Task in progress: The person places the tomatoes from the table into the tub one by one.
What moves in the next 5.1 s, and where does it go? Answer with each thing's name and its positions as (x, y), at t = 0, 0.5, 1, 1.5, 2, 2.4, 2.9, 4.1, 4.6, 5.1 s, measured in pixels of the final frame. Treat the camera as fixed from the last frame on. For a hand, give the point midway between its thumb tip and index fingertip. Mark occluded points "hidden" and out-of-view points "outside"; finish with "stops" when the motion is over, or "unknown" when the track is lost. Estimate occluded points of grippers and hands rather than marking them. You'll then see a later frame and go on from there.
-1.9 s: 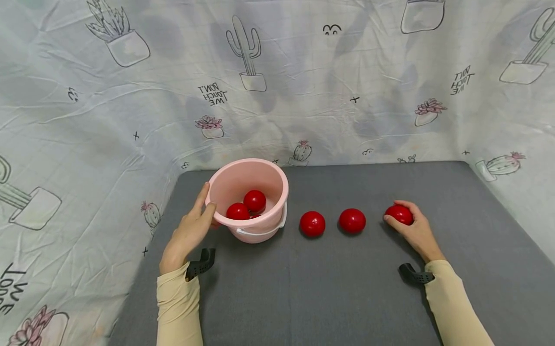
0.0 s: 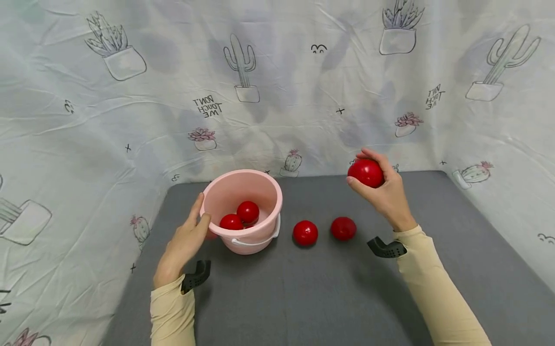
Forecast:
red tomato: (366, 174) (323, 122) (271, 133) (241, 161) (239, 172) (236, 192) (238, 196) (264, 210) stops
right hand: (353, 163) (309, 113) (257, 124) (227, 155) (223, 170) (222, 197) (225, 204) (228, 176) (326, 169) (365, 189)

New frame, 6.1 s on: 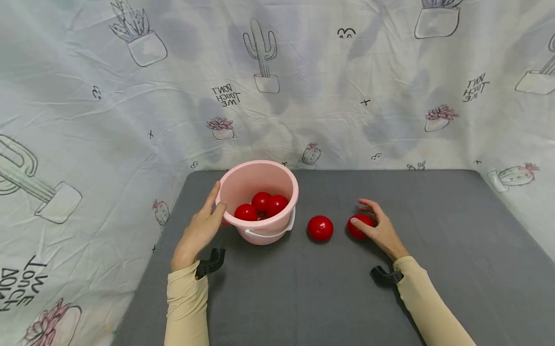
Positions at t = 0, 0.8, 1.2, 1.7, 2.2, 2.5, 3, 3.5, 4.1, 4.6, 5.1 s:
red tomato: (361, 227) (359, 224) (360, 224) (367, 219) (373, 211) (377, 186) (355, 133) (313, 118) (293, 130) (282, 138) (265, 145)
right hand: (357, 211) (347, 220) (348, 220) (354, 215) (363, 202) (365, 174) (341, 119) (299, 104) (279, 119) (267, 128) (251, 136)

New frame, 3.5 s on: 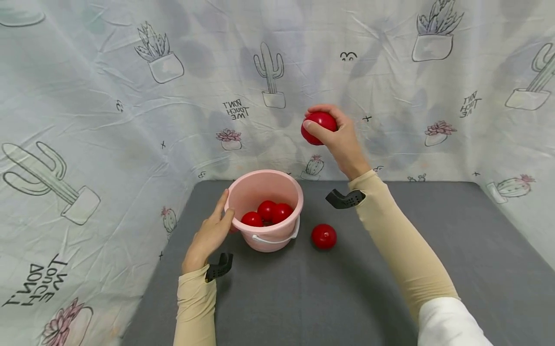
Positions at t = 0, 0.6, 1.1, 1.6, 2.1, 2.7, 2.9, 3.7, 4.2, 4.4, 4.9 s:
red tomato: (319, 128) (301, 139) (290, 147) (274, 154) (267, 164) (260, 189) (259, 190) (258, 199) stops
right hand: (306, 116) (286, 130) (275, 138) (260, 145) (253, 156) (244, 190) (244, 192) (241, 185) (265, 156) (301, 151) (341, 184)

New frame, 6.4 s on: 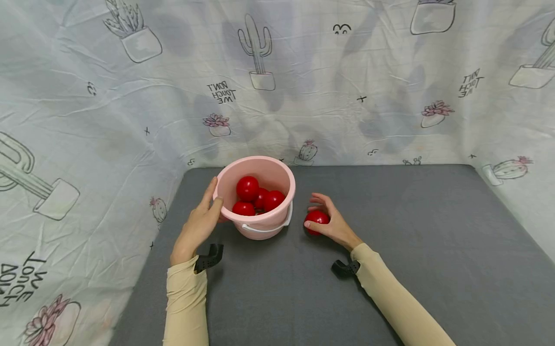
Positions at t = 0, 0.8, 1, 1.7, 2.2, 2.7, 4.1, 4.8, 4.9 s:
red tomato: (317, 222) (314, 226) (316, 223) (323, 214) (325, 212) (331, 209) (327, 146) (263, 131) (255, 137)
right hand: (307, 210) (300, 226) (303, 222) (311, 211) (313, 209) (321, 203) (324, 128) (263, 112) (256, 118)

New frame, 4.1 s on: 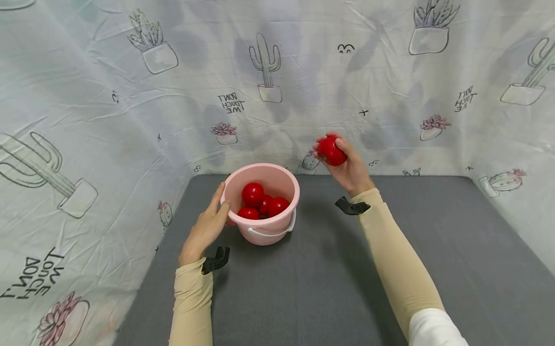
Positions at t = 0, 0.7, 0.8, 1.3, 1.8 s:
red tomato: (332, 150) (282, 136) (275, 140) (265, 156) (260, 172)
right hand: (328, 137) (272, 121) (265, 125) (254, 147) (245, 167)

